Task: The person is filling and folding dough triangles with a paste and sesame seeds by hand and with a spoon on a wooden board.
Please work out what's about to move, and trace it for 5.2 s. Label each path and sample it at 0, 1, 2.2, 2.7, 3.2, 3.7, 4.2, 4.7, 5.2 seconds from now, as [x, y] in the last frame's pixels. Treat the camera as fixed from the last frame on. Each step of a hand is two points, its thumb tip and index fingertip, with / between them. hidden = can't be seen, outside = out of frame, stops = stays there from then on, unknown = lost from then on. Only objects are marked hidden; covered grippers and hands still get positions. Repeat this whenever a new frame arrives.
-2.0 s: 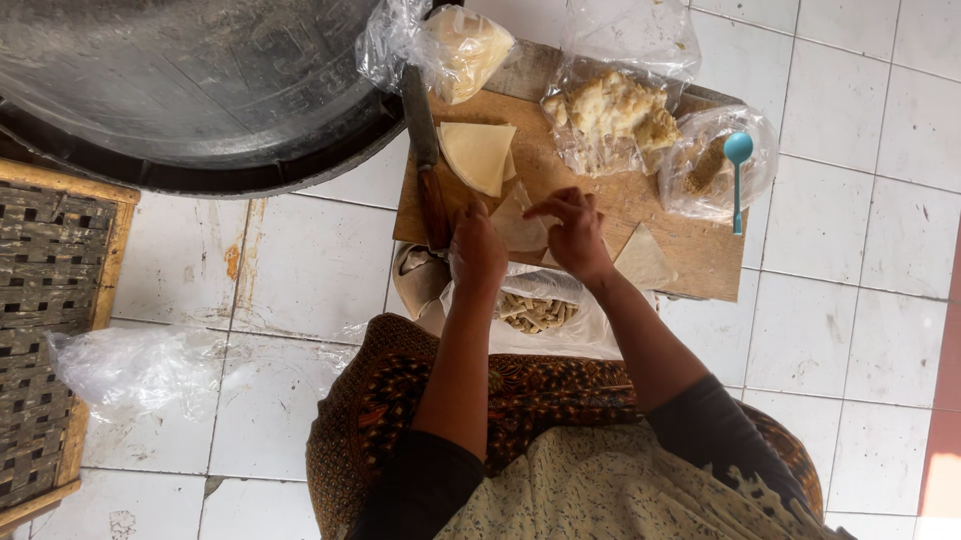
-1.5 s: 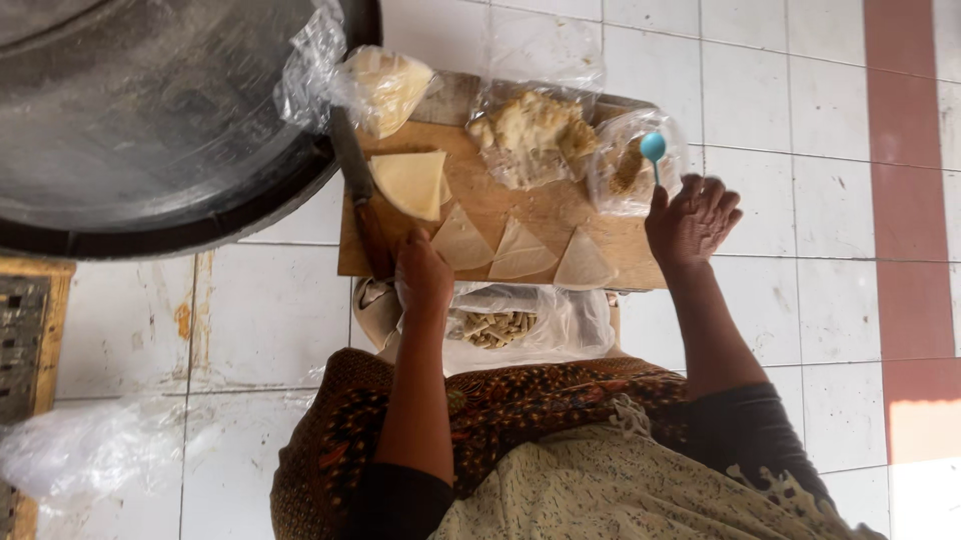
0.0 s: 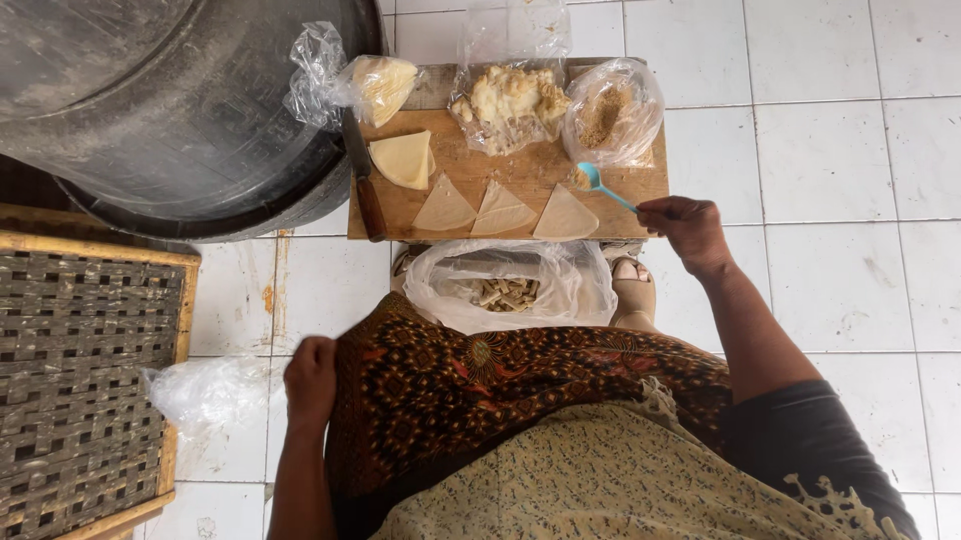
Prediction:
blue plastic spoon: [607, 189] [579, 208] [564, 165] [614, 134] [581, 141] [457, 212] [618, 100] [602, 128] [602, 128]
left hand: [327, 341]/[328, 347] [469, 275]/[456, 266] [470, 271]/[456, 258] [474, 272]/[460, 259] [470, 268]/[455, 256] [421, 234]/[413, 238] [429, 231]/[419, 232] [441, 227]/[435, 218] [454, 209]/[450, 201]
right hand: [643, 217]/[641, 208] [626, 220]/[623, 211] [614, 185]/[612, 175] [640, 156]/[641, 151] [623, 169]/[622, 161] [499, 222]/[490, 216] [656, 127]/[645, 118] [493, 214]/[500, 204] [478, 217]/[484, 214]

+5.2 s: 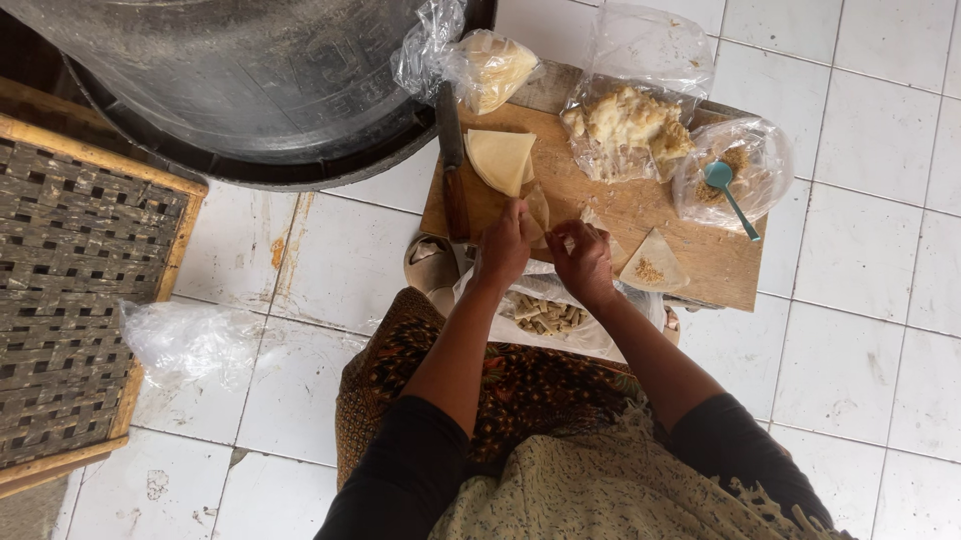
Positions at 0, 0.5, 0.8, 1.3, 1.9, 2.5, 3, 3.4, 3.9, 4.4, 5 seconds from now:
thin dough triangle with filling: [535, 214] [531, 211] [533, 209] [533, 206] [531, 211] [531, 205] [531, 207] [532, 205] [532, 208] [526, 196] hidden
left hand: [526, 221]/[522, 209] [517, 221]/[522, 201] [523, 231]/[530, 226] [521, 220]/[528, 209] [518, 222]/[519, 219] [520, 219]/[529, 201] [528, 236]/[522, 208] [522, 222]/[528, 213] [531, 241]/[527, 214] [513, 218]/[515, 191] [564, 258]/[542, 251]
right hand: [551, 237]/[557, 235] [542, 248]/[541, 237] [534, 234]/[532, 231] [538, 232]/[537, 225] [538, 229]/[544, 228] [541, 232]/[539, 216] [544, 236]/[544, 202] [541, 231]/[541, 213] [533, 249]/[537, 213] [530, 214]/[539, 193] [621, 270]/[629, 261]

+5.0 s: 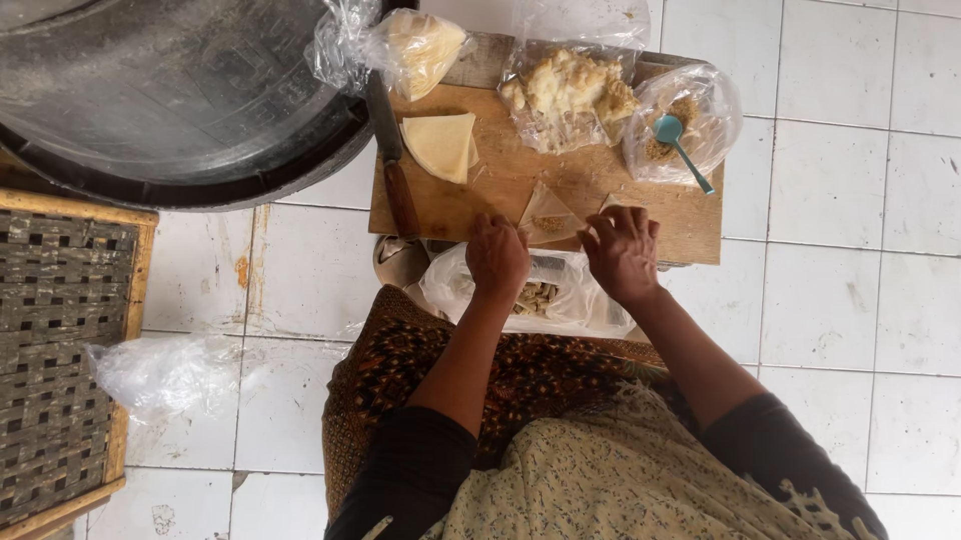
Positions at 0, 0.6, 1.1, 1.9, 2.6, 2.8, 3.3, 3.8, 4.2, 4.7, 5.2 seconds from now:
thin dough triangle with filling: [550, 219] [553, 213] [551, 211] [554, 208] [551, 212] [548, 214] [549, 212] [551, 209] [550, 212] [555, 214] [551, 198]
left hand: [524, 233]/[501, 229] [534, 219]/[532, 213] [531, 223]/[541, 205] [535, 228]/[536, 219] [523, 237]/[528, 232] [521, 237]/[523, 234] [528, 235]/[529, 229] [530, 230]/[528, 229] [524, 231]/[529, 226] [532, 249]/[532, 203] [522, 228]/[529, 199]
right hand: [584, 237]/[590, 226] [561, 226]/[566, 221] [560, 242]/[556, 230] [555, 224]/[558, 217] [556, 236]/[550, 231] [548, 231]/[552, 231] [553, 240]/[552, 233] [558, 240]/[550, 227] [549, 233]/[551, 226] [548, 251]/[551, 222] [546, 226]/[550, 187]

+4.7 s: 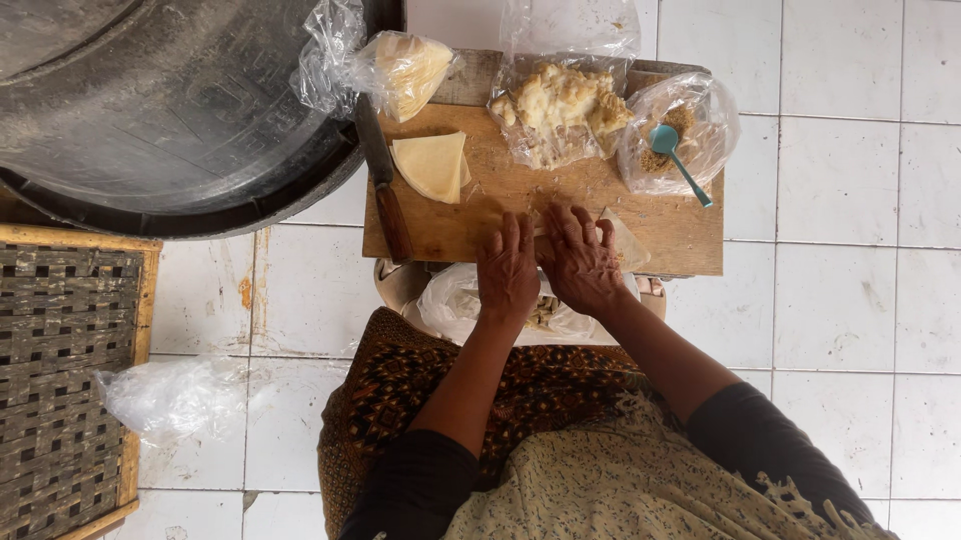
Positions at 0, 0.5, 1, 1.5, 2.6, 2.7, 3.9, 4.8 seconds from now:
thin dough triangle with filling: [541, 228] [534, 212] [541, 257] hidden hidden hidden hidden hidden
left hand: [528, 258]/[525, 212] [517, 237]/[522, 208] [526, 245]/[523, 253] [580, 256]/[571, 259] [589, 250]/[594, 230] [587, 250]/[595, 233] [586, 253]/[583, 246] [571, 252]/[574, 252]
right hand: [543, 260]/[545, 231] [540, 235]/[541, 195] [541, 266]/[551, 255] [636, 264]/[652, 254] [618, 259]/[615, 251] [612, 268]/[607, 257] [608, 256]/[610, 241] [607, 248]/[608, 243]

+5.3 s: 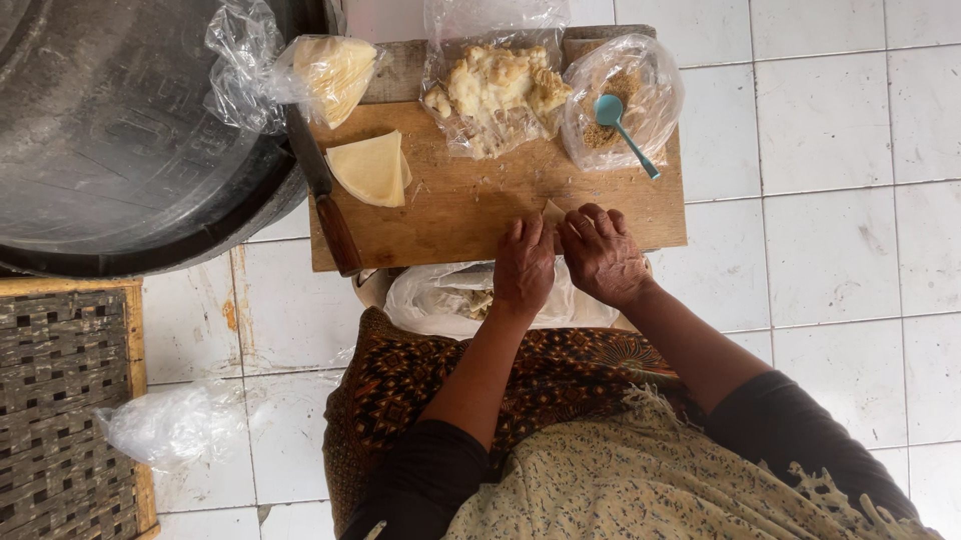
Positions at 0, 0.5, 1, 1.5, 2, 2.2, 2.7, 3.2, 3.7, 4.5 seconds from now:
thin dough triangle with filling: [553, 219] [552, 225] [555, 228] [552, 215] [508, 289] hidden hidden hidden hidden hidden
thin plain dough triangle: hidden hidden hidden hidden hidden hidden [207, 164] [268, 228] [321, 216] [356, 218]
thin plain dough triangle: hidden hidden hidden hidden hidden hidden hidden hidden [516, 179] [529, 214]
thin plain dough triangle: hidden hidden hidden hidden hidden hidden hidden hidden [468, 182] [524, 179]
left hand: [548, 241]/[546, 221] [536, 233]/[540, 230] [543, 240]/[544, 210] [537, 217]/[536, 207] [429, 184]/[430, 178] [323, 176]/[331, 182] [290, 179]/[305, 194] [334, 178]/[349, 192] [442, 212]/[423, 206] [519, 238]/[520, 222]
right hand: [571, 245]/[566, 224] [567, 232]/[572, 229] [559, 246]/[558, 211] [554, 224]/[563, 208] [503, 288]/[524, 295] [445, 226]/[455, 225] [383, 137]/[388, 133] [457, 228]/[456, 215] [535, 204]/[537, 198] [570, 171]/[566, 164]

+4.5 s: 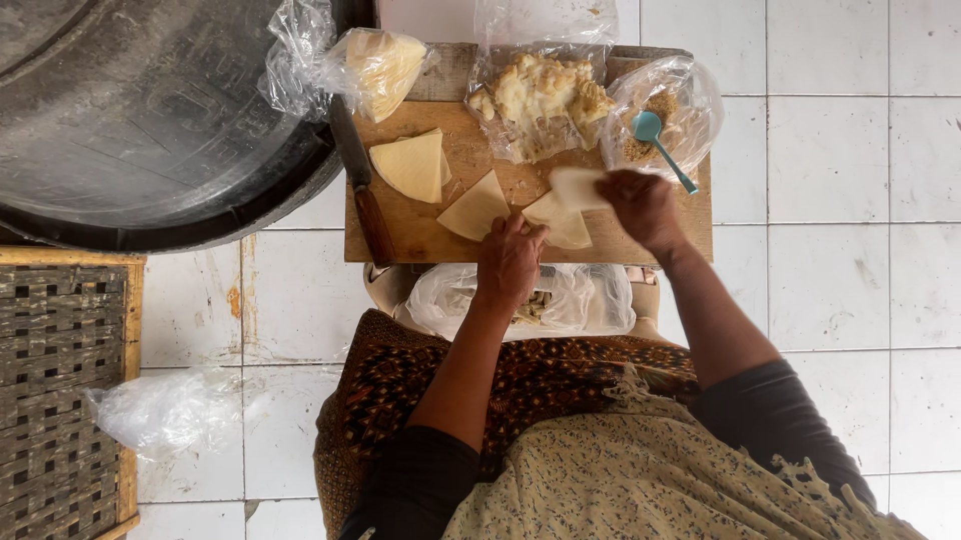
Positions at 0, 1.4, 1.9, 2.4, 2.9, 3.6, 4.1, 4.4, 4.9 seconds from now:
thin plain dough triangle: [559, 224] [527, 222] [548, 212] [534, 209] [543, 192] [573, 192] [546, 222] [536, 216] [537, 216]
thin plain dough triangle: [580, 187] [606, 211] stops
thin plain dough triangle: hidden hidden [546, 213] [531, 208] [540, 197] [515, 203] [475, 204] [465, 198] [451, 215]
left hand: [543, 247]/[545, 231] [450, 190]/[451, 188] [486, 199]/[482, 187] [542, 217]/[545, 221] [541, 219]/[539, 214] [496, 203]/[496, 205] [455, 193]/[450, 196] [451, 193]/[437, 187] [528, 229]/[518, 248]
right hand: [597, 185]/[593, 178] [524, 191]/[515, 196] [552, 249]/[555, 222] [552, 237]/[553, 226] [539, 240]/[544, 217] [598, 180]/[590, 186] [555, 222]/[554, 221] [538, 249]/[544, 231] [543, 239]/[545, 238]

